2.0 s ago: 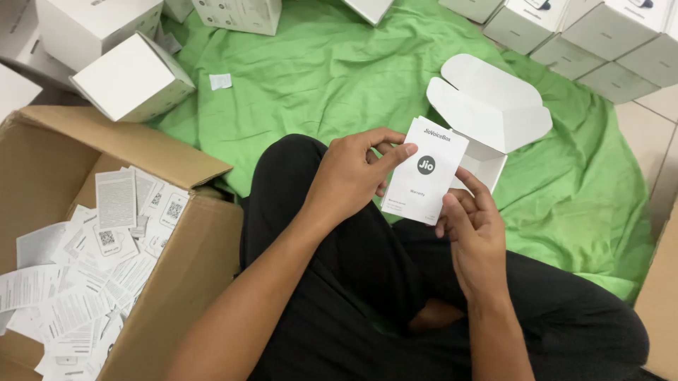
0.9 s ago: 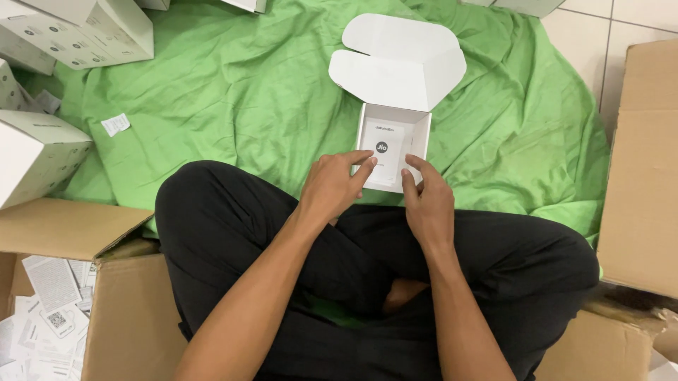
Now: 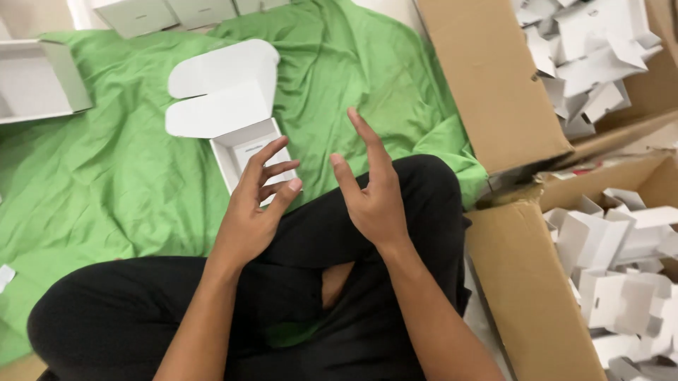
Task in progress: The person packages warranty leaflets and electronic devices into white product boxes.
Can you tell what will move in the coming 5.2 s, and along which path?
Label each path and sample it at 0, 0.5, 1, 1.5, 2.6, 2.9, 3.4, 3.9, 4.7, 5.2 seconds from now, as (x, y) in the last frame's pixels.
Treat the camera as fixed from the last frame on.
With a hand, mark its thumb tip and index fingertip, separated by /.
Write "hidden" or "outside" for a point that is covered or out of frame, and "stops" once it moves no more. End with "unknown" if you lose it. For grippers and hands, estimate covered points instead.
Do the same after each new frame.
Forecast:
folded white cardboard insert with slot: (588, 241) (588, 241) (598, 232) (611, 222) (303, 215) (226, 218) (199, 212) (217, 188) (232, 189) (224, 190)
left hand: (298, 182)/(284, 139) (502, 214)/(503, 161) (592, 269)/(596, 221) (589, 238)/(572, 181) (271, 208)/(267, 178) (198, 208)/(192, 182) (175, 198)/(170, 181) (206, 221)/(198, 200) (219, 212)/(214, 202) (220, 208)/(213, 192)
right hand: (335, 160)/(353, 113) (525, 215)/(558, 185) (564, 245)/(565, 239) (666, 275)/(638, 249) (345, 212)/(342, 176) (262, 221)/(261, 189) (242, 227)/(229, 204) (250, 202)/(248, 183) (261, 203)/(251, 188) (246, 195)/(248, 176)

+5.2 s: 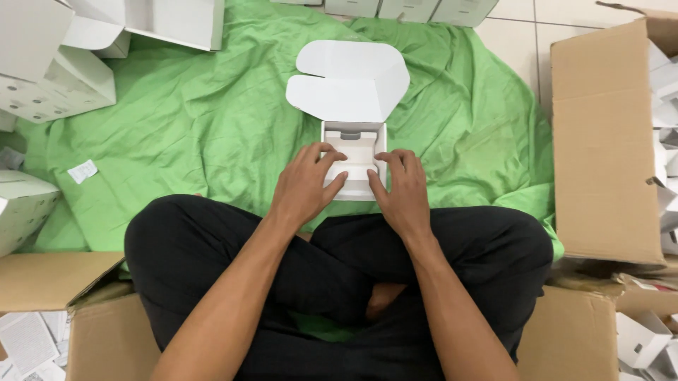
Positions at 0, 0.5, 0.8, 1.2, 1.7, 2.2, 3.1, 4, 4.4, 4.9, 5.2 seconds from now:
white cardboard insert with printed icons: outside outside outside outside outside outside outside (361, 188) (342, 193) (366, 170) (367, 158)
left hand: (345, 175)/(343, 159) (393, 176)/(388, 136) (465, 188)/(460, 141) (629, 229)/(631, 178) (675, 252)/(660, 207) (662, 252)/(653, 205) (651, 188)/(635, 181) (349, 172)/(346, 161) (329, 177)/(330, 166) (334, 209)/(322, 133) (335, 185)/(326, 114)
right hand: (371, 173)/(380, 156) (419, 161)/(436, 133) (504, 169)/(536, 135) (655, 210)/outside outside outside outside (399, 190)/(392, 146) (378, 189)/(375, 155) (420, 155)/(396, 151) (416, 147)/(391, 160)

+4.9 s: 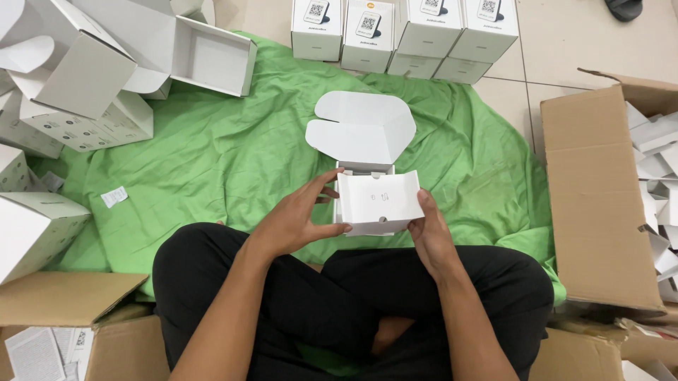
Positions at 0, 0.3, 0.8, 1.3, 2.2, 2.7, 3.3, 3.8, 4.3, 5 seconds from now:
white cardboard insert with printed icons: (378, 201) (376, 192) (366, 187) (365, 187) (360, 191) stops
left hand: (349, 235)/(340, 168) (351, 213)/(344, 153) (343, 207)/(335, 153) (342, 205)/(331, 153) (335, 211)/(334, 158) (333, 211)/(332, 159) (331, 212)/(332, 159) (327, 211)/(337, 164) (329, 210)/(337, 163) (335, 213)/(338, 177)
right hand: (425, 191)/(403, 187) (421, 184)/(398, 195) (407, 185)/(392, 186) (394, 212)/(402, 161) (387, 215)/(387, 165) (388, 213)/(389, 164) (383, 215)/(387, 168) (383, 215)/(386, 165) (381, 214)/(384, 169) (373, 216)/(370, 197)

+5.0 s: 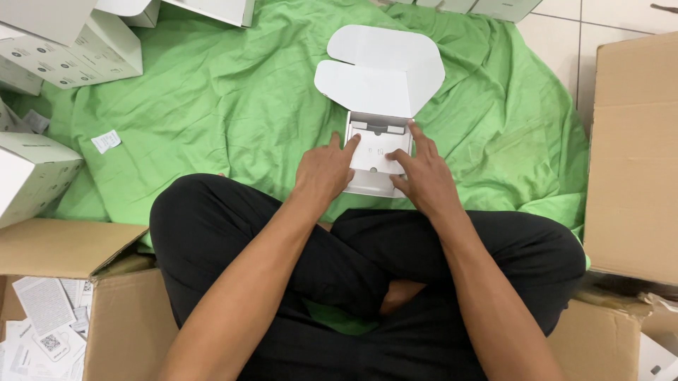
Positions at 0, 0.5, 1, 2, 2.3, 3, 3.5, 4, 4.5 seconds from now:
white JioVoiceBox product box with hinged lid: (378, 132) (378, 132) (378, 132) (383, 139) (387, 140) (391, 157) (393, 158) (387, 166) (377, 171)
left hand: (350, 173)/(356, 133) (350, 161)/(357, 126) (368, 165)/(361, 123) (332, 93)/(352, 96) (342, 94)/(356, 114) (349, 132)/(364, 114) (359, 115)/(361, 116) (358, 138)/(356, 127) (343, 198)/(323, 138)
right hand: (392, 180)/(391, 157) (392, 172)/(392, 147) (390, 169)/(392, 148) (451, 113)/(420, 113) (453, 117)/(430, 115) (439, 142)/(427, 124) (462, 129)/(424, 126) (428, 166)/(421, 139) (404, 192)/(424, 147)

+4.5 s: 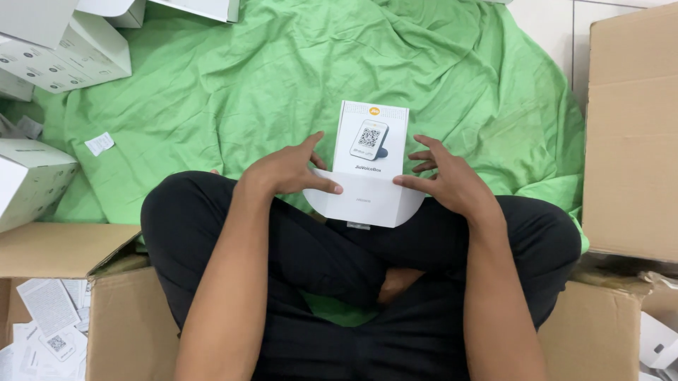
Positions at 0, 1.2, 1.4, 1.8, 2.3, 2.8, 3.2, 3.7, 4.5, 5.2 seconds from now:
white JioVoiceBox product box with hinged lid: (368, 164) (370, 137) (372, 127) (379, 113) (379, 109) (379, 104) (379, 101) (380, 111) (371, 131) (359, 136)
left hand: (337, 193)/(314, 132) (351, 162)/(341, 133) (355, 170)/(338, 107) (358, 139)/(349, 108) (359, 129)/(349, 103) (357, 128)/(341, 94) (360, 143)/(338, 93) (347, 123)/(332, 98) (348, 128)/(334, 109) (336, 152)/(318, 123)
right hand: (398, 184)/(418, 137) (401, 159)/(406, 138) (400, 164)/(407, 131) (433, 136)/(415, 122) (435, 129)/(419, 121) (427, 125)/(418, 107) (419, 132)/(419, 110) (430, 127)/(423, 114) (398, 170)/(410, 117) (386, 170)/(392, 151)

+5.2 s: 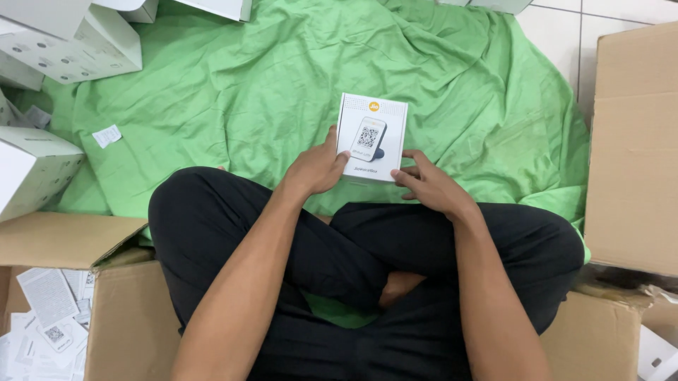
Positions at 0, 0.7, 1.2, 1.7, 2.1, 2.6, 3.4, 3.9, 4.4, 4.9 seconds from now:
white JioVoiceBox product box with hinged lid: (371, 138) (392, 81) (387, 22) outside outside outside outside outside hidden hidden
white product box with plain end: (34, 169) (34, 169) (34, 169) (34, 169) (34, 169) (34, 169) (34, 169) (34, 169) (50, 151) (50, 120)
left hand: (346, 153)/(329, 124) (364, 114)/(345, 92) (352, 56)/(341, 45) outside outside outside (350, 142)/(323, 104) (183, 136)/(137, 91) (18, 212)/outside outside
right hand: (396, 173)/(402, 155) (433, 121)/(428, 113) (428, 65)/(420, 69) (361, 134)/(380, 121) (359, 136)/(377, 124) (358, 134)/(376, 124) (361, 148)/(372, 130) (264, 99)/(261, 66) (11, 236)/(3, 194) (45, 210)/(49, 176)

